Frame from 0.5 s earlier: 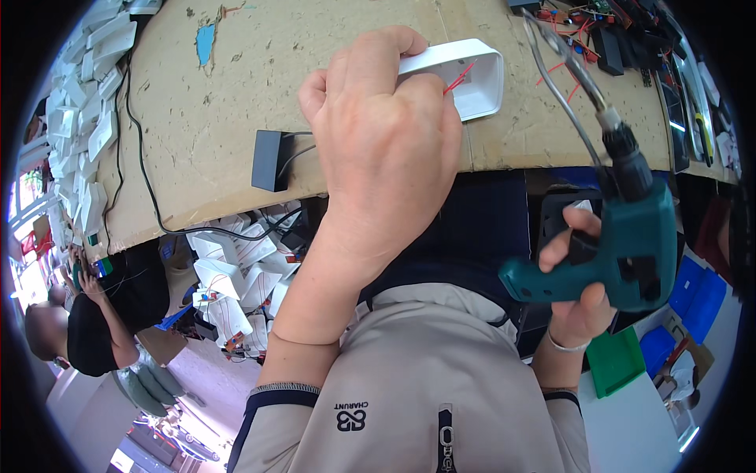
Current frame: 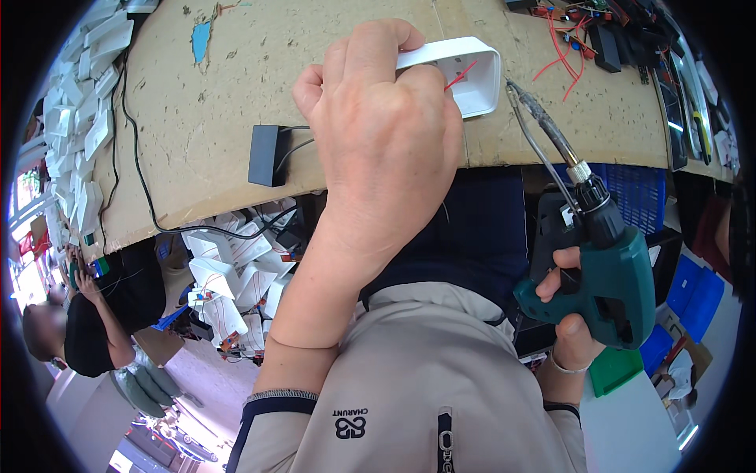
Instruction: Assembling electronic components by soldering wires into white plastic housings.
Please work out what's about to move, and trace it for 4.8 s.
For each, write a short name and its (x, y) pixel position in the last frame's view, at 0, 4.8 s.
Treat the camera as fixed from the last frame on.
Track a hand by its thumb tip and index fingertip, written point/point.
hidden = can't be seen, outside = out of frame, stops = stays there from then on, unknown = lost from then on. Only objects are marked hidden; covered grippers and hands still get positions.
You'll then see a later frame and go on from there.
teal soldering gun: (611, 263) (631, 273)
right hand: (568, 326)/(579, 240) (580, 345)/(601, 250)

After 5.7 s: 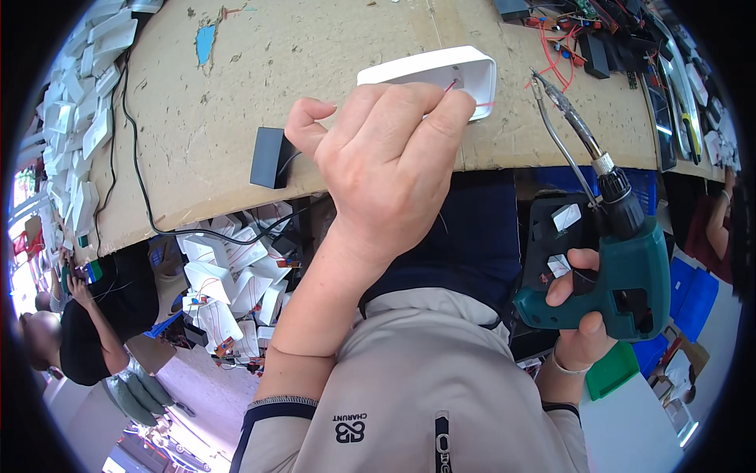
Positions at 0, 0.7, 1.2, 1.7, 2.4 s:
teal soldering gun: (628, 252) (607, 251) (593, 233) (591, 223) (591, 206)
left hand: (450, 114)/(462, 100) (437, 97)/(434, 89) (432, 89)/(429, 81) stops
right hand: (589, 325)/(600, 245) (574, 319)/(577, 242) (565, 295)/(568, 226) (563, 284)/(567, 214) (565, 270)/(570, 204)

